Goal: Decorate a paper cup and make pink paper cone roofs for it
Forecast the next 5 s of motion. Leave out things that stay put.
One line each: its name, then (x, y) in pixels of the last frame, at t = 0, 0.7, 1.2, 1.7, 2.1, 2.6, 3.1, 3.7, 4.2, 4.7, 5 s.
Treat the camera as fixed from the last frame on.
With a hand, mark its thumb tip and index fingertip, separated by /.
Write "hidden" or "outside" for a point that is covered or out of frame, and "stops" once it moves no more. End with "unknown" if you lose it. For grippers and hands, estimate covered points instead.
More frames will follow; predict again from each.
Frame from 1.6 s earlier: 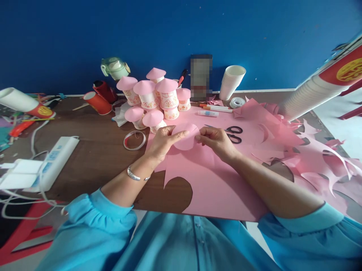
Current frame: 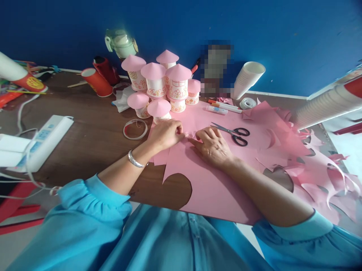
pink paper circle (cone roof): (187, 141) (187, 141) (188, 142) (187, 142) (187, 142) (192, 140) (190, 136) (190, 138) (190, 139) (193, 137) (188, 134)
left hand: (185, 133)/(179, 135) (185, 134)/(179, 136) (184, 134)/(178, 136) (186, 134)/(179, 136) (185, 134)/(178, 136) (185, 134)/(183, 132) (183, 142)/(182, 132) (182, 144)/(181, 137) (182, 145)/(182, 138) (190, 128)/(186, 129) (186, 122)/(180, 127)
right hand: (192, 144)/(190, 140) (192, 146)/(191, 145) (195, 144)/(194, 147) (192, 149)/(188, 148) (192, 149)/(188, 147) (199, 137)/(202, 136) (197, 143)/(200, 138) (198, 145)/(198, 139) (197, 146)/(198, 139) (204, 132)/(203, 134) (201, 135)/(203, 138)

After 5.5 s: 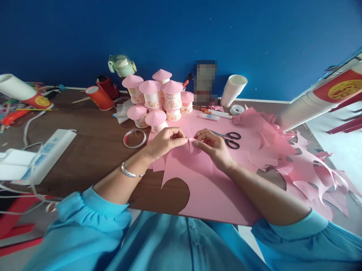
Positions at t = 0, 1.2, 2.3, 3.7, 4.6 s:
pink paper circle (cone roof): (188, 145) (190, 144) (190, 149) (194, 140) (196, 128)
right hand: (192, 141)/(199, 147) (193, 141)/(201, 143) (191, 143)/(194, 134) (202, 132)/(200, 125) (198, 137)/(198, 127)

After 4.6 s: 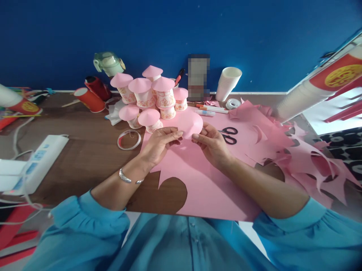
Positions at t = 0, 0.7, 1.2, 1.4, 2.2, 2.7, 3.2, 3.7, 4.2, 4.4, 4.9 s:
pink paper circle (cone roof): (190, 126) (185, 131) (184, 133) (184, 134) (185, 133) (184, 133) (185, 131) (187, 128) (188, 135) (189, 137) (187, 138)
left hand: (185, 132)/(180, 137) (185, 133)/(185, 135) (185, 132)/(185, 135) (185, 132)/(185, 136) (182, 130)/(183, 134) (182, 131)/(183, 134) (176, 124)/(171, 120) (186, 133)/(184, 135) (188, 140)/(187, 138) (189, 144)/(189, 139) (188, 144)/(188, 141)
right hand: (192, 135)/(193, 125) (187, 141)/(190, 127) (186, 143)/(188, 129) (185, 143)/(187, 129) (187, 141)/(189, 128) (189, 140)/(189, 127) (191, 139)/(191, 127) (193, 138)/(193, 125) (194, 135)/(193, 122) (193, 136)/(193, 122) (199, 135)/(195, 122)

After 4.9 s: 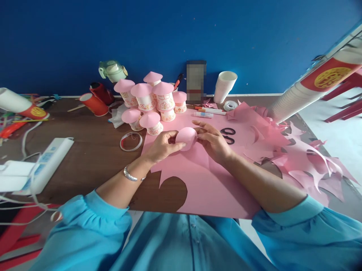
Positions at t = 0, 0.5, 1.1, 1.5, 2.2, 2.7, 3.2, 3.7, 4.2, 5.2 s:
left hand: (188, 144)/(187, 141) (188, 146)/(188, 142) (179, 141)/(181, 134) (183, 133)/(185, 132) (182, 136)/(181, 140) (190, 143)/(186, 140) (184, 138)/(183, 140) (186, 139)/(182, 143) (183, 135)/(179, 140) (181, 133)/(177, 138)

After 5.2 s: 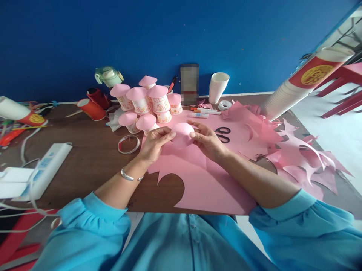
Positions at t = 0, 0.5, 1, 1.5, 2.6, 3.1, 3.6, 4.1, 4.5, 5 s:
left hand: (176, 134)/(172, 139) (175, 133)/(170, 139) (173, 133)/(170, 137) (173, 133)/(170, 139) (173, 134)/(170, 140) (173, 133)/(171, 140) (181, 139)/(177, 143) (170, 127)/(170, 137) (169, 127)/(172, 131) (178, 136)/(175, 140)
right hand: (189, 132)/(187, 122) (192, 129)/(189, 122) (199, 118)/(191, 108) (199, 87)/(188, 75) (185, 119)/(186, 117) (183, 135)/(183, 126) (179, 141)/(180, 128) (184, 136)/(184, 125) (186, 133)/(185, 124) (184, 136)/(183, 126)

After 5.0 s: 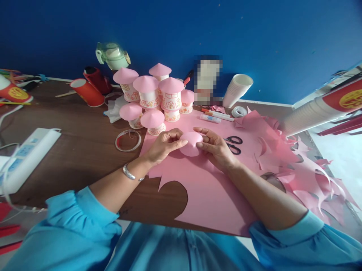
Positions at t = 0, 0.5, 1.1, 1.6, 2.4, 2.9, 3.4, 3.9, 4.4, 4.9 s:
left hand: (189, 142)/(184, 145) (180, 130)/(178, 140) (189, 139)/(179, 146) (181, 130)/(178, 140) (188, 141)/(181, 146) (183, 134)/(184, 139) (186, 140)/(185, 131) (187, 141)/(184, 128) (181, 132)/(183, 126) (184, 137)/(183, 126)

